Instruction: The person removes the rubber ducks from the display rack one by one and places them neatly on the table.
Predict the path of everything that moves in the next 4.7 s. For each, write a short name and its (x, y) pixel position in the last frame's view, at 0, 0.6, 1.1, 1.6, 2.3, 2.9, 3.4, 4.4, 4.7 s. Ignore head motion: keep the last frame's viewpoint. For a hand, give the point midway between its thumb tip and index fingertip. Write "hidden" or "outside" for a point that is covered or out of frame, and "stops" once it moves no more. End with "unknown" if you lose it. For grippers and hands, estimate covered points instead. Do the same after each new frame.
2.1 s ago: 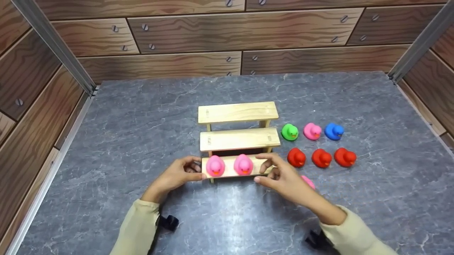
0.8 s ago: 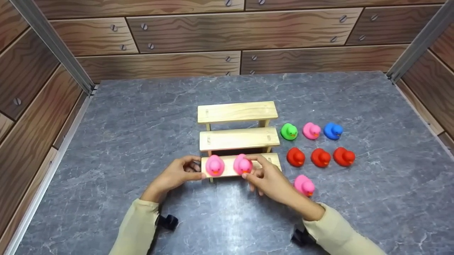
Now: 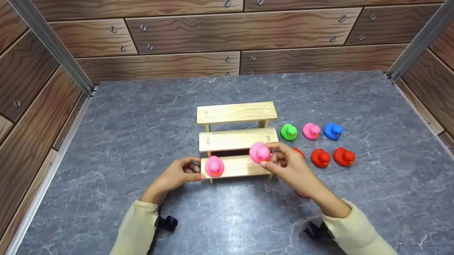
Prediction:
pink rubber duck: (260, 153) (283, 148) (302, 155) (323, 165) (331, 179) (331, 186) stops
right hand: (267, 159) (291, 155) (310, 162) (330, 171) (338, 184) (338, 188) (336, 189) (332, 177) (321, 174)

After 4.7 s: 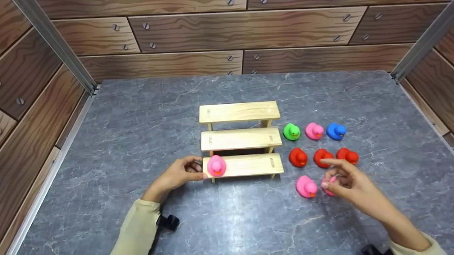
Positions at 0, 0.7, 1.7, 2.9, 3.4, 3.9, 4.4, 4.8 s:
pink rubber duck: (216, 166) (216, 166) (216, 166) (216, 166) (222, 162) (241, 156) (266, 151) (290, 149)
right hand: (324, 175) (274, 178) (227, 173) (223, 171) (230, 167) (249, 162) (274, 157) (298, 155)

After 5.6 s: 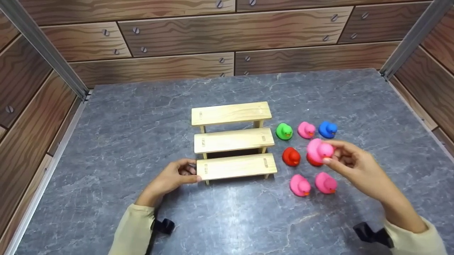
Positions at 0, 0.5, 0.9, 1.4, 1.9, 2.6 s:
pink rubber duck: (319, 150) (340, 157) (357, 159) (361, 168) (359, 178) (355, 183)
right hand: (327, 156) (347, 163) (363, 165) (367, 175) (365, 183) (363, 184)

